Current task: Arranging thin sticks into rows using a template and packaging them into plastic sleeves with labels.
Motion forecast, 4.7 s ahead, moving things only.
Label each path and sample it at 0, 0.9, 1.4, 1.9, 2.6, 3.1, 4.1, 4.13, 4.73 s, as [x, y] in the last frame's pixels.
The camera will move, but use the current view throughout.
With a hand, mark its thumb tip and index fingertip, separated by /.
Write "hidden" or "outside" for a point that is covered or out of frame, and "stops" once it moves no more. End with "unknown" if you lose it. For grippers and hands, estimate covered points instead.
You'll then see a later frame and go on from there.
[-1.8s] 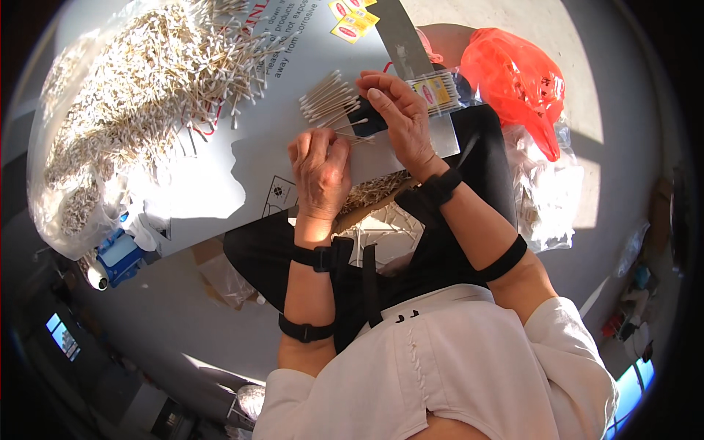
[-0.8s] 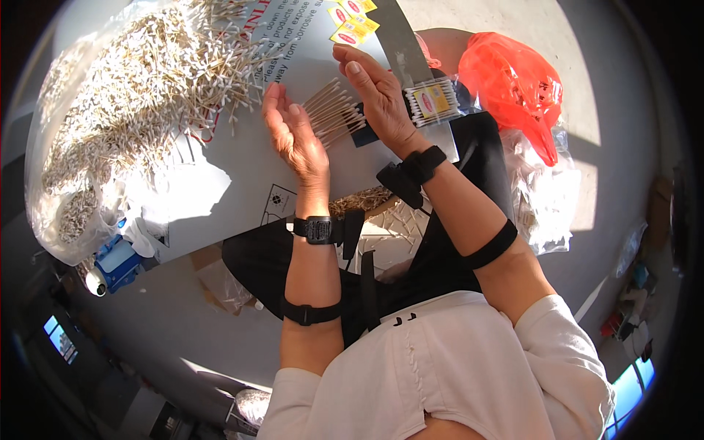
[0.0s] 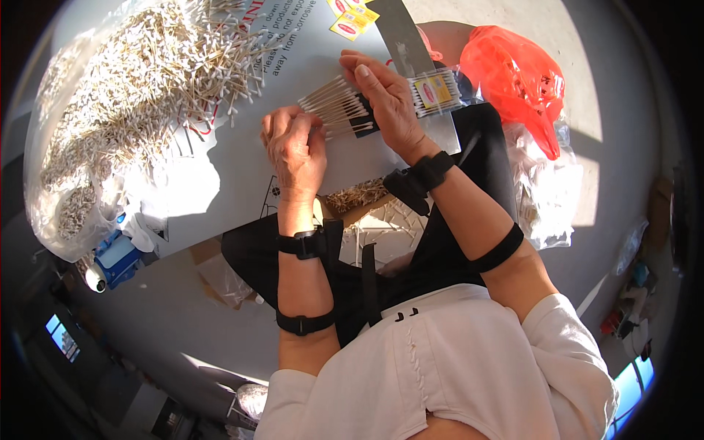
left hand: [318, 131]/[318, 120] [333, 122]/[325, 121] [305, 90]/[301, 89] [300, 96]/[289, 76] [306, 97]/[309, 84] [309, 95]/[311, 89] [300, 106]/[278, 86] [303, 106]/[281, 86] [304, 83]/[309, 64]
right hand: [361, 66]/[341, 60] [357, 76]/[345, 68] [362, 75]/[348, 68] [367, 68]/[351, 55] [348, 79]/[347, 75] [344, 66]/[347, 66] [340, 102]/[344, 96] [341, 103]/[344, 96] [360, 80]/[353, 63]

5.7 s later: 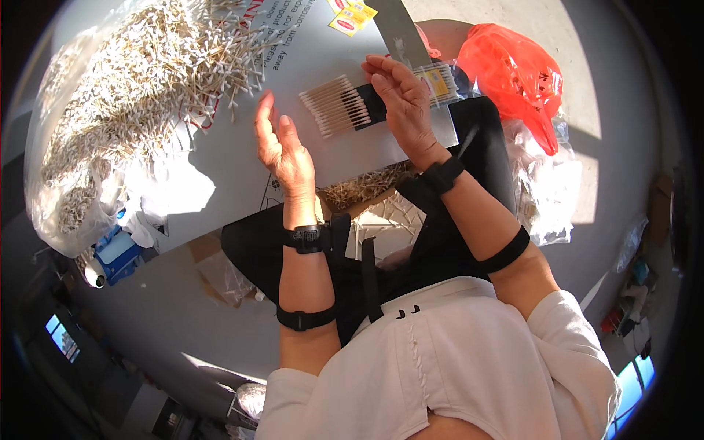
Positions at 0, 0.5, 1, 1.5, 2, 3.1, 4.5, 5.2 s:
row of cotton swabs: [334, 107] [341, 105] [340, 105] [340, 104] [342, 104] [344, 105] [347, 106] [362, 104]
left hand: [293, 110]/[269, 90] [366, 140]/[324, 90] unknown
right hand: [374, 76]/[366, 63] [369, 115]/[369, 113] [369, 110]/[369, 109] [367, 105]/[366, 102] [366, 103]/[363, 97] [355, 85]/[353, 83] [368, 111]/[360, 74] [379, 74]/[370, 55]

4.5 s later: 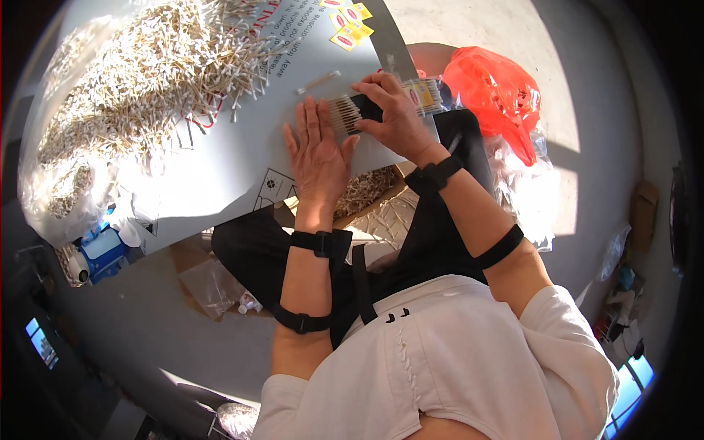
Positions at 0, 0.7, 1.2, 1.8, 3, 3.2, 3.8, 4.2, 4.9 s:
row of cotton swabs: [342, 114] [355, 112] [369, 108] [375, 107] [395, 102] [393, 102] hidden hidden hidden
pair of cotton swabs: [319, 82] [319, 82] [319, 82] [319, 82] [319, 82] [319, 82] [319, 82] [310, 85] [332, 126]
left hand: [352, 136]/[320, 100] [327, 98]/[318, 79] [340, 97]/[328, 73] [386, 137]/[360, 93] [378, 87]/[355, 66] [374, 86]/[356, 66] [392, 77]/[379, 57] [303, 99]/[291, 80] [263, 85]/[232, 92]
right hand: [360, 120]/[355, 86] [372, 86]/[365, 69] [389, 88]/[384, 65] [389, 119]/[376, 93] [446, 76]/[435, 67] [436, 79]/[425, 70] [432, 79]/[419, 71] [452, 83]/[455, 78] [346, 126]/[346, 120]

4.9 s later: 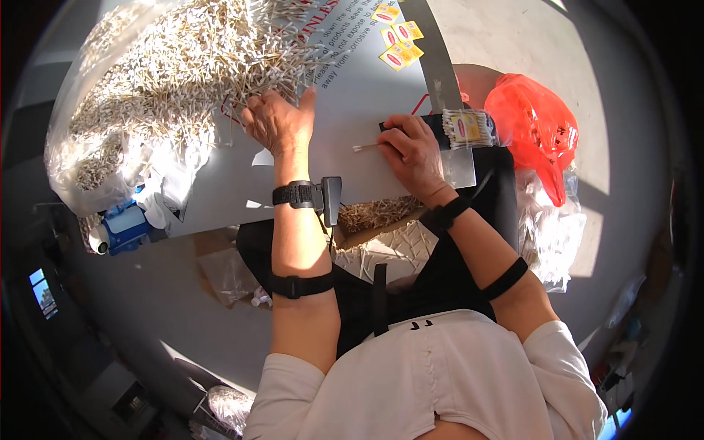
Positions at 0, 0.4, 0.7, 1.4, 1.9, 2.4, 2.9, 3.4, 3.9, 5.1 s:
bunch of cotton swabs: hidden hidden [317, 117] [359, 109] [346, 114] [346, 110] [351, 108] [346, 108] [343, 107] [356, 125]
left hand: [307, 92]/[275, 94] [275, 80]/[272, 90] [311, 129]/[308, 134] [354, 114]/[347, 111] [337, 102]/[334, 92] [327, 107]/[326, 101] [348, 124]/[344, 121] [326, 118]/[328, 112] [328, 136]/[326, 133] [341, 124]/[324, 102]

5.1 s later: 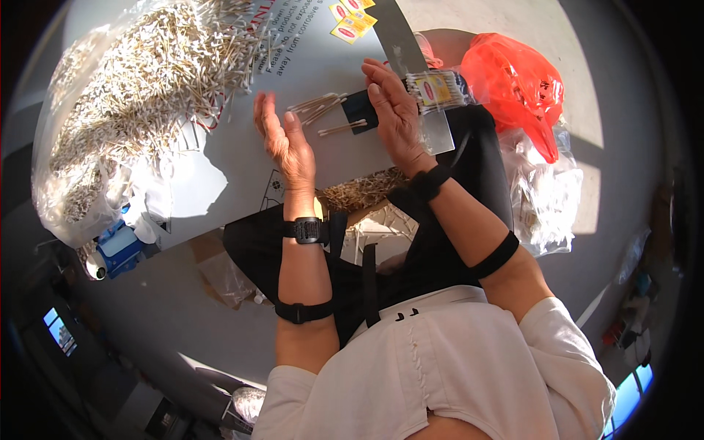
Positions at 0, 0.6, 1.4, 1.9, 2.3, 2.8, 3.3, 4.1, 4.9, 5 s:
bunch of cotton swabs: [317, 108] [339, 105] [355, 110] [351, 112] [353, 110] [353, 111] [345, 116] [356, 109] [349, 119] [349, 119]
left hand: [301, 110]/[282, 91] [313, 99]/[302, 82] [367, 136]/[338, 94] [355, 122]/[326, 87] unknown
right hand: [367, 89]/[362, 73] [362, 82]/[356, 69] [377, 94]/[364, 78] [363, 101]/[358, 95] [358, 92]/[361, 91] [361, 95]/[362, 94] [371, 87]/[362, 70] [383, 82]/[369, 68] [387, 87]/[371, 73] [387, 86]/[372, 73]

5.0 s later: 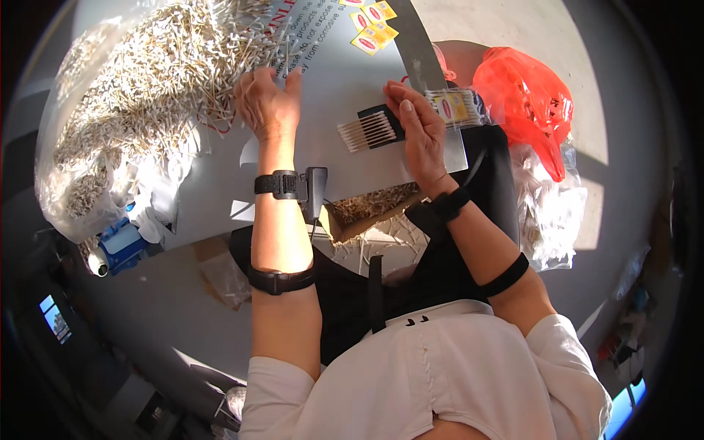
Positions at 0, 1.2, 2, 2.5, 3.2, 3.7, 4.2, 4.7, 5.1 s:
left hand: [288, 74]/[274, 73] [291, 78]/[289, 74] [299, 86]/[291, 89] [297, 76]/[292, 75] [323, 108]/[313, 86] [311, 112]/[312, 87] [351, 122]/[323, 89] [390, 161]/[359, 108] unknown
right hand: [406, 100]/[390, 85] [396, 104]/[385, 90] [397, 100]/[384, 90] [393, 104]/[385, 94] [388, 93]/[378, 75] [393, 98]/[382, 83] [401, 99]/[391, 81] [398, 135]/[397, 131] [397, 138]/[395, 136]

